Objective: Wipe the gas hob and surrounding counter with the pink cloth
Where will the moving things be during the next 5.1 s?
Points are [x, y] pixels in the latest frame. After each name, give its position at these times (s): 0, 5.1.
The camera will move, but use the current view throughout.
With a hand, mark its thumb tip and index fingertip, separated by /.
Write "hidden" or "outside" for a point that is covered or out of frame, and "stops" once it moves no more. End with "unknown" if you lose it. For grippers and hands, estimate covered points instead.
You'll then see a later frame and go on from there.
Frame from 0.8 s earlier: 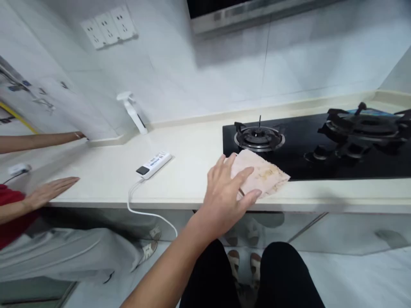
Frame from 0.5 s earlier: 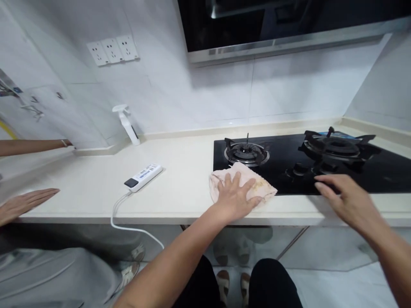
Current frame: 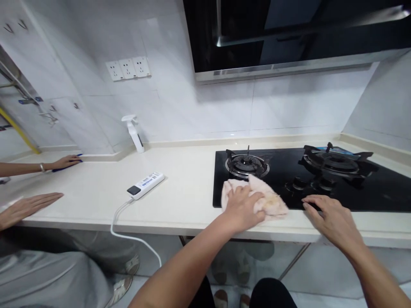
pink cloth: [253, 197] [192, 220]
left hand: [262, 211]/[262, 196] [187, 235]/[190, 218]

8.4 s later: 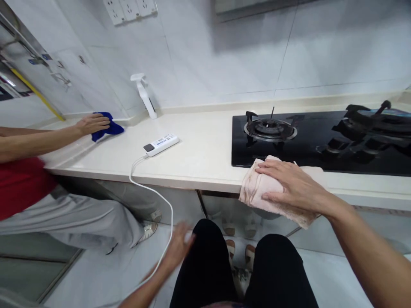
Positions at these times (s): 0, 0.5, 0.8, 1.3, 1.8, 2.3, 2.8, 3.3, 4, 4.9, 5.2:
pink cloth: [280, 190] [280, 188] [233, 184] [230, 179] [342, 185] outside outside [381, 168] [289, 162] [242, 178] [309, 180]
left hand: [191, 236]/[194, 226] [215, 233]/[220, 223] [190, 171]/[193, 169] [208, 156]/[206, 157] [234, 162]/[230, 157] [231, 161]/[227, 156] [231, 161]/[226, 156] [232, 162]/[228, 156] [232, 160]/[229, 156] [221, 150]/[223, 152] [229, 158]/[226, 155]
right hand: [262, 192]/[255, 168] [261, 190]/[252, 170] [215, 191]/[210, 173] [218, 194]/[218, 179] [349, 187]/[344, 169] outside outside [364, 154]/[360, 150] [280, 151]/[276, 143] [225, 188]/[227, 173] [299, 178]/[299, 165]

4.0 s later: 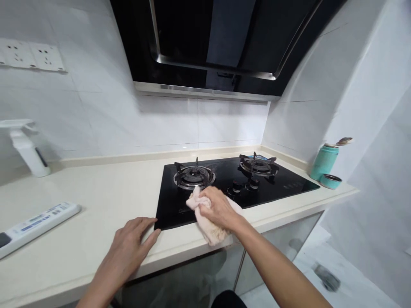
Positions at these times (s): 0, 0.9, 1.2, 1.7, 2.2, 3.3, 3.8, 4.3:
pink cloth: [212, 216] [167, 254] [227, 231] [311, 202] [283, 215] hidden hidden [256, 247]
left hand: [158, 229]/[158, 222] [143, 221]/[149, 218] [154, 227]/[154, 222] stops
right hand: [204, 206]/[200, 199] [143, 281]/[148, 253] [220, 232]/[218, 218] [307, 190]/[311, 188] [275, 217]/[293, 217] unknown

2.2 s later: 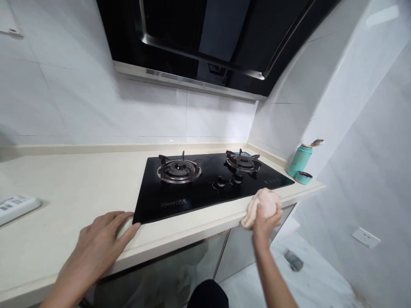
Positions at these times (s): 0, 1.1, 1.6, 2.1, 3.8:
pink cloth: [262, 208] hidden hidden [237, 238] hidden

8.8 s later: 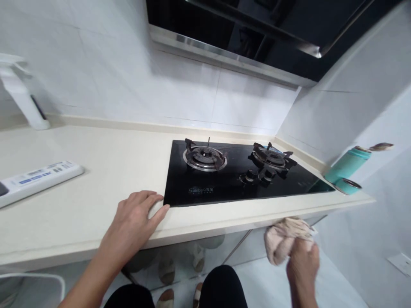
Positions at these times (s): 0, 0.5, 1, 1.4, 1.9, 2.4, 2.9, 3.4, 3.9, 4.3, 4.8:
pink cloth: [288, 238] [244, 189] [218, 193] [173, 200] [157, 208] [160, 194] [159, 162] [156, 145] [141, 167] [118, 228] [122, 162]
left hand: [165, 205]/[163, 200] [163, 207]/[163, 201] [163, 207]/[163, 199] [153, 196]/[152, 181] [171, 208]/[170, 187] [177, 195]/[177, 180] [174, 160]/[170, 153] [169, 143]/[165, 140] [155, 170]/[153, 162] [120, 243]/[134, 213] [132, 164]/[129, 155]
right hand: [301, 236]/[302, 232] [253, 181]/[249, 179] [230, 184]/[230, 174] [162, 204]/[164, 185] [184, 203]/[179, 188] [204, 207]/[204, 192] [171, 185]/[169, 182] [173, 186]/[167, 180] [176, 172]/[176, 179] [175, 181]/[174, 181] [175, 183]/[172, 180]

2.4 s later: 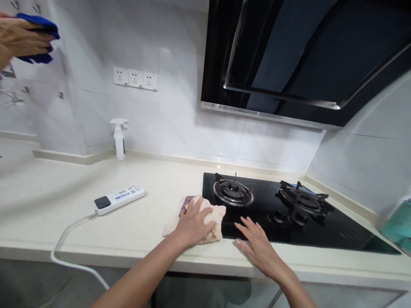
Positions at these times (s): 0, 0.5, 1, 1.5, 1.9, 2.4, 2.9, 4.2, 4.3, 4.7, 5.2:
pink cloth: [198, 220] [195, 191] [192, 176] [183, 194] [169, 243] [169, 188] [193, 172] [164, 248] [147, 245] [109, 236] [202, 254]
left hand: [212, 224]/[212, 210] [207, 191]/[204, 184] [202, 174]/[199, 171] [193, 198]/[191, 191] [170, 257]/[180, 233] [176, 190]/[174, 183] [200, 171]/[196, 169] [168, 254]/[174, 241] [146, 249]/[153, 236] [107, 239]/[113, 228] [215, 269]/[218, 254]
right hand: [236, 241]/[234, 226] [207, 214]/[204, 210] [207, 215]/[203, 208] [211, 202]/[210, 208] [210, 210]/[208, 211] [209, 212]/[206, 209] [207, 211]/[204, 206] [215, 222]/[212, 213] [222, 235]/[218, 222] [257, 255]/[256, 236] [260, 253]/[259, 238]

